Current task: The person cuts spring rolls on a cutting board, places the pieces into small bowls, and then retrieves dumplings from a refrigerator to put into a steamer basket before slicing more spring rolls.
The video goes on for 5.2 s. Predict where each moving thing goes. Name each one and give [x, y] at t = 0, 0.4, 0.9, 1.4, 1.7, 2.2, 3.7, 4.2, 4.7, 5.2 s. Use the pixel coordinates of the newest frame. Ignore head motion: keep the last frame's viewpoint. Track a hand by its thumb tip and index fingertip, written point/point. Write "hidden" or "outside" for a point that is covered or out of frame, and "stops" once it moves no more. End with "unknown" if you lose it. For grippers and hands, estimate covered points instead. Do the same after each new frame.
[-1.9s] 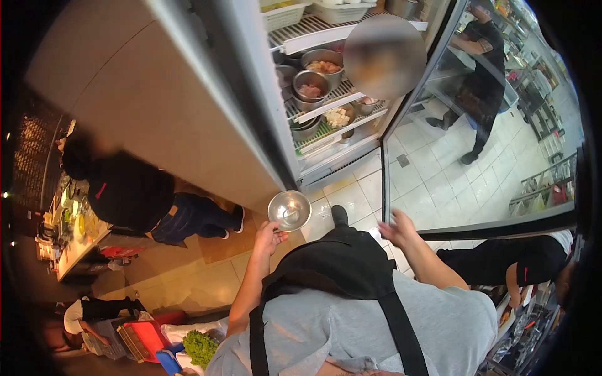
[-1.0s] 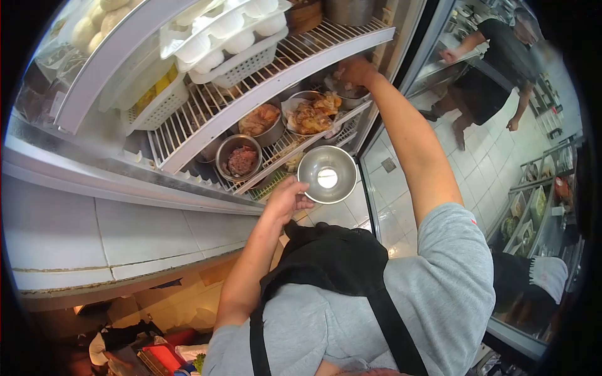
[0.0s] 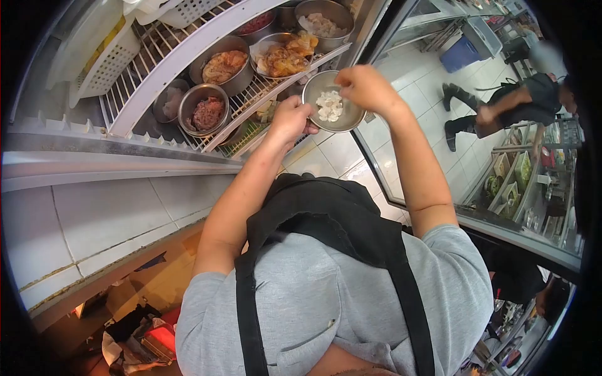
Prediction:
small steel bowl: [333, 102] [331, 111] [342, 130] [317, 127] [293, 137] [292, 121] [275, 135] [275, 136] [293, 125] [317, 144]
handful of pale diced meat: [329, 105] [325, 125] [337, 149] [320, 137] [299, 147] [303, 130] [286, 143] [285, 144] [302, 136] [326, 158]
handful of white food slices: hidden hidden hidden hidden outside hidden outside outside outside [309, 141]
left hand: [312, 107]/[313, 109] [311, 120]/[306, 123] [324, 133]/[318, 135] [297, 133]/[298, 136] [274, 147]/[277, 146] [264, 137]/[268, 135] [253, 153]/[256, 153] [253, 154]/[255, 154] [267, 141]/[271, 140] [292, 147]/[296, 149]
right hand: [342, 92]/[339, 79] [333, 133]/[332, 125] [333, 131]/[336, 130] [378, 105]/[375, 108] [383, 132]/[383, 125] outside outside outside outside [320, 130]/[311, 113]

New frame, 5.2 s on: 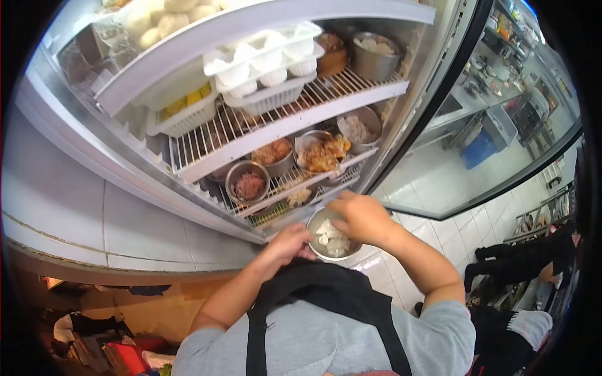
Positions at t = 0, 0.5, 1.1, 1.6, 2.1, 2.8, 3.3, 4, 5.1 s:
small steel bowl: [333, 234] [289, 236] [294, 230] [343, 245] hidden hidden hidden hidden [464, 93]
glass refrigerator door: [480, 122] [480, 122] [480, 122] [480, 122] [480, 122] [480, 122] [486, 121] [526, 191] hidden
white plastic dumpling tray: [263, 56] [263, 56] [284, 60] [387, 238] [436, 261] [504, 232] [507, 207] [492, 164] [480, 111]
handful of pale diced meat: [338, 246] [294, 247] [296, 243] hidden hidden hidden hidden hidden hidden
handful of white food slices: [326, 230] [285, 235] [291, 228] hidden hidden hidden hidden hidden [461, 96]
white paper steamer liner: hidden hidden hidden [391, 237] [440, 259] [507, 229] [511, 207] [499, 162] [482, 109]
left hand: [312, 232]/[315, 234] [269, 247]/[271, 246] [270, 243]/[274, 240] [337, 235]/[338, 238] [423, 251]/[424, 251] [492, 225]/[492, 226] [503, 207]/[502, 206] [494, 166]/[493, 166] [435, 68]/[433, 69]
right hand: [338, 223]/[333, 208] [352, 184]/[356, 163] [332, 69]/[338, 48] [415, 285]/[422, 282] [447, 304]/[455, 291] [529, 219]/[529, 226] [548, 181]/[541, 166] [511, 142]/[506, 132] [491, 113]/[490, 116]

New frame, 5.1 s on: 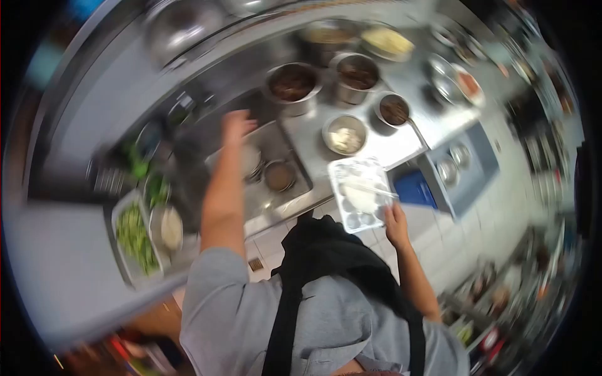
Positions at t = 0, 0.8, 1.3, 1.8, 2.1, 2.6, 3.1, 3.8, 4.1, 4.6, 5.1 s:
small steel bowl: [344, 135] [344, 135] [344, 135] [344, 135] [340, 134] [385, 128] [516, 190] [526, 184] [550, 201] [549, 210] [555, 230]
white plastic dumpling tray: [361, 194] [350, 182] [379, 203] [406, 222] [415, 239] [474, 258] [509, 256] [535, 237] [544, 254] [545, 280] [544, 281]
handful of white food slices: [344, 139] [344, 139] [344, 139] [344, 139] [338, 135] [378, 132] [512, 189] [522, 183] [547, 200] [546, 209] [552, 229]
white paper steamer liner: [360, 194] [348, 184] [377, 206] [404, 224] [437, 239] [473, 256] [508, 256] [534, 236] [543, 254] [544, 281] [543, 284]
left hand: [244, 114]/[245, 114] [223, 122]/[227, 119] [220, 121]/[222, 124] [231, 141]/[231, 144] [318, 139]/[318, 143] [373, 127]/[369, 129] [521, 181]/[519, 183] [528, 180]/[526, 180] [553, 198]/[552, 198] [552, 207]/[551, 207] [558, 225]/[557, 226]
right hand: [386, 205]/[382, 210] [372, 196]/[369, 200] [390, 214]/[387, 216] [415, 238]/[408, 239] [425, 263]/[423, 261] [474, 276]/[471, 273] [513, 269]/[510, 268] [537, 247]/[535, 246] [545, 260]/[543, 258] [546, 280]/[545, 278] [548, 257]/[546, 257]

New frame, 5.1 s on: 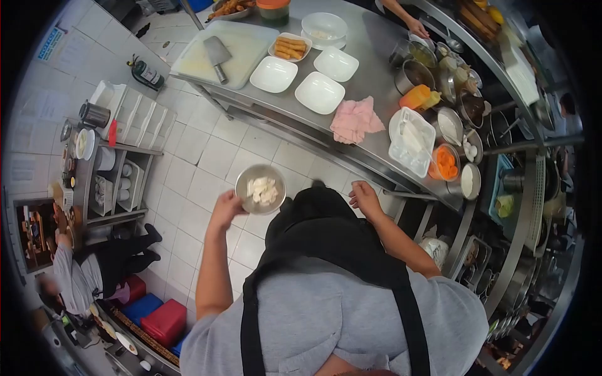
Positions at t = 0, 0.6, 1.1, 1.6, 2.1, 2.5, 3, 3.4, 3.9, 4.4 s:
small steel bowl: [261, 189] [268, 190] [266, 221] [268, 215] [245, 186] [259, 110] [316, 44] [360, 27] [362, 33] [374, 48]
handful of white food slices: [261, 190] [267, 190] [266, 221] [269, 215] [245, 186] [261, 109] [314, 42] [353, 25] [356, 28] [369, 46]
round white bowl: hidden hidden [387, 127] [398, 156] [326, 188] [367, 51] stops
left hand: [242, 199]/[246, 197] [253, 199]/[257, 200] [259, 231]/[262, 229] [259, 226]/[263, 223] [234, 193]/[239, 192] [240, 114]/[245, 115] [296, 41]/[298, 45] [348, 19]/[346, 23] [355, 23]/[353, 28] [364, 53]/[364, 56]
right hand: [356, 184]/[354, 185] [357, 163]/[370, 159] [371, 140]/[378, 137] [379, 140]/[386, 137] [333, 202]/[336, 196] [361, 63]/[367, 65] [368, 52]/[370, 52] [367, 35]/[364, 31] [364, 33]/[362, 35] [381, 59]/[380, 56]

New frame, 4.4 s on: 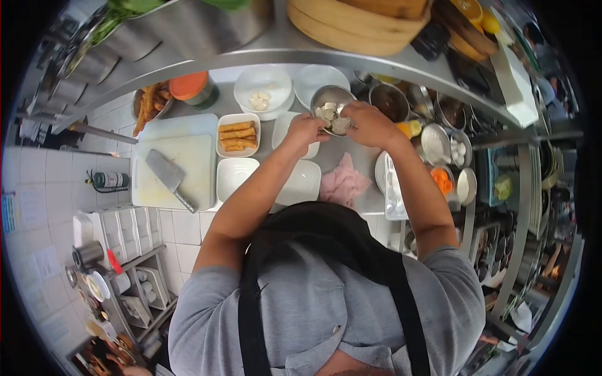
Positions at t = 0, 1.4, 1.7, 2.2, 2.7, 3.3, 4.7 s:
small steel bowl: [333, 109] [350, 141] [345, 142] [339, 133] [321, 131] [321, 127] [268, 47]
handful of white food slices: [327, 113] hidden [336, 151] [335, 136] [327, 93] stops
left hand: [324, 121]/[324, 121] [338, 143]/[335, 143] [330, 140]/[330, 143] [314, 132]/[320, 134] [301, 129]/[302, 132] [305, 122]/[305, 126] [251, 54]/[250, 50]
right hand: [348, 128]/[344, 121] [338, 145]/[333, 146] [331, 161]/[329, 152] [326, 137]/[321, 135] [321, 89]/[318, 89] [329, 143]/[328, 137] [329, 191]/[332, 182]

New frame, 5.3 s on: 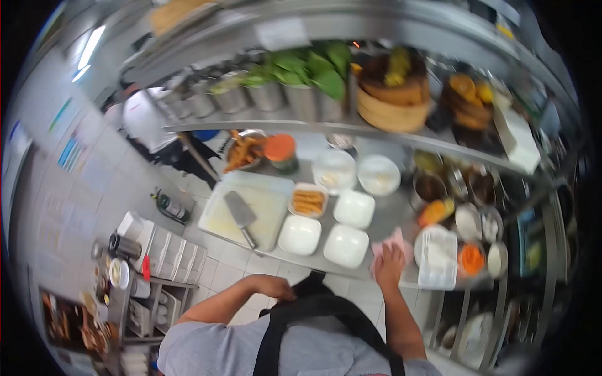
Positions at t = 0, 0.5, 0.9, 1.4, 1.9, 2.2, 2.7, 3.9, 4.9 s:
pink cloth: [390, 250] [391, 247] [395, 249] [391, 257] [375, 271] stops
small bamboo steamer basket: [179, 14] outside [262, 91] [342, 232] [395, 230] stops
white paper steamer liner: [439, 257] [439, 257] [439, 257] [439, 257] [439, 257] [441, 257] [438, 241] [386, 223] [390, 219]
left hand: [294, 297]/[293, 299] [171, 4]/outside [107, 67]/[97, 48] [331, 209]/[331, 205] [403, 215]/[394, 212] [434, 261]/[434, 259] [442, 249]/[434, 244] [385, 189]/[392, 212] [389, 255]/[392, 235]
right hand: [380, 258]/[386, 245] [380, 256]/[387, 245] [381, 252]/[388, 242] [370, 272]/[368, 262] [447, 269]/[448, 259] [457, 252]/[457, 251] [456, 245]/[457, 246] [400, 223]/[401, 220] [401, 226]/[402, 218]

